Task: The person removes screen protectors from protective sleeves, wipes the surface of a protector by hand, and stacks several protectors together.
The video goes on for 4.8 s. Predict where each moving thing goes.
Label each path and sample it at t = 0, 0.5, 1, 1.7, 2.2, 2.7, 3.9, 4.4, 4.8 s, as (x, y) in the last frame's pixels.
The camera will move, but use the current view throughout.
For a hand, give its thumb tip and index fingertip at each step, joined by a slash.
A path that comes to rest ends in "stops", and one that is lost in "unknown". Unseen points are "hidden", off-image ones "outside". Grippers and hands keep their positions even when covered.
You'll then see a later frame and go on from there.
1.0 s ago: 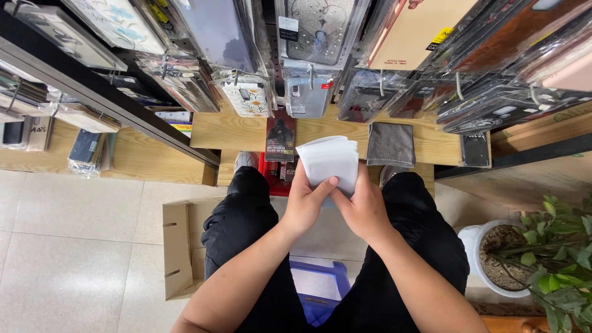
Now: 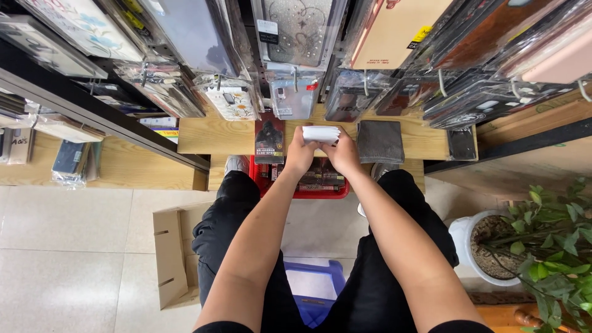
stack of screen protectors in white sleeves: (321, 136) (321, 137) (313, 148) (338, 158) (352, 154) (365, 165) (384, 171) (373, 177) (353, 171)
dark red and black screen protector box: (269, 139) (269, 139) (269, 139) (268, 138) (315, 161) (326, 166) (324, 186) (322, 183) (317, 183)
left hand: (317, 142)/(309, 126) (322, 147)/(313, 127) (323, 133)/(305, 129) (269, 155)/(244, 162) (326, 187)/(311, 183) (327, 193)/(318, 143) (306, 195)/(316, 160) (308, 191)/(323, 161) (315, 191)/(319, 163)
right hand: (321, 144)/(328, 129) (321, 146)/(328, 140) (314, 155)/(325, 154) (332, 166)/(345, 168) (339, 159)/(349, 159) (356, 174)/(357, 160) (356, 180)/(353, 163) (351, 188)/(346, 166) (339, 186)/(344, 166)

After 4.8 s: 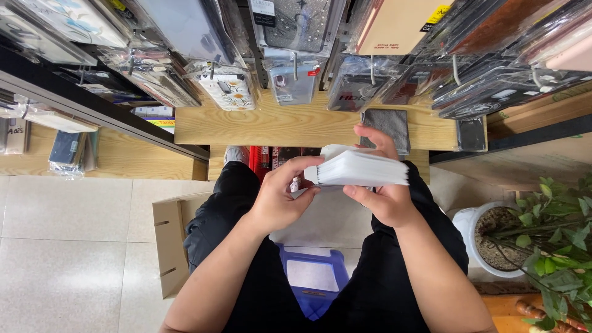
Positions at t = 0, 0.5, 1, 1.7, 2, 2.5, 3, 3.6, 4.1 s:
stack of screen protectors in white sleeves: (359, 170) (336, 169) hidden hidden hidden hidden hidden hidden hidden
dark red and black screen protector box: (319, 182) (332, 183) (327, 211) (321, 213) (320, 212) (322, 213) (324, 193) (313, 163) (306, 170)
left hand: (317, 190)/(322, 160) (316, 186)/(312, 150) (314, 187)/(305, 168) (310, 178)/(320, 168) (309, 171)/(318, 170) (292, 174)/(321, 183) (327, 176)/(301, 139) (320, 176)/(288, 135) (318, 172)/(303, 154)
right hand: (343, 187)/(349, 165) (350, 180)/(364, 151) (355, 169)/(353, 162) (347, 172)/(339, 166) (343, 171)/(337, 168) (344, 183)/(336, 179) (345, 168)/(350, 157) (372, 134)/(385, 149) (395, 142)/(402, 153)

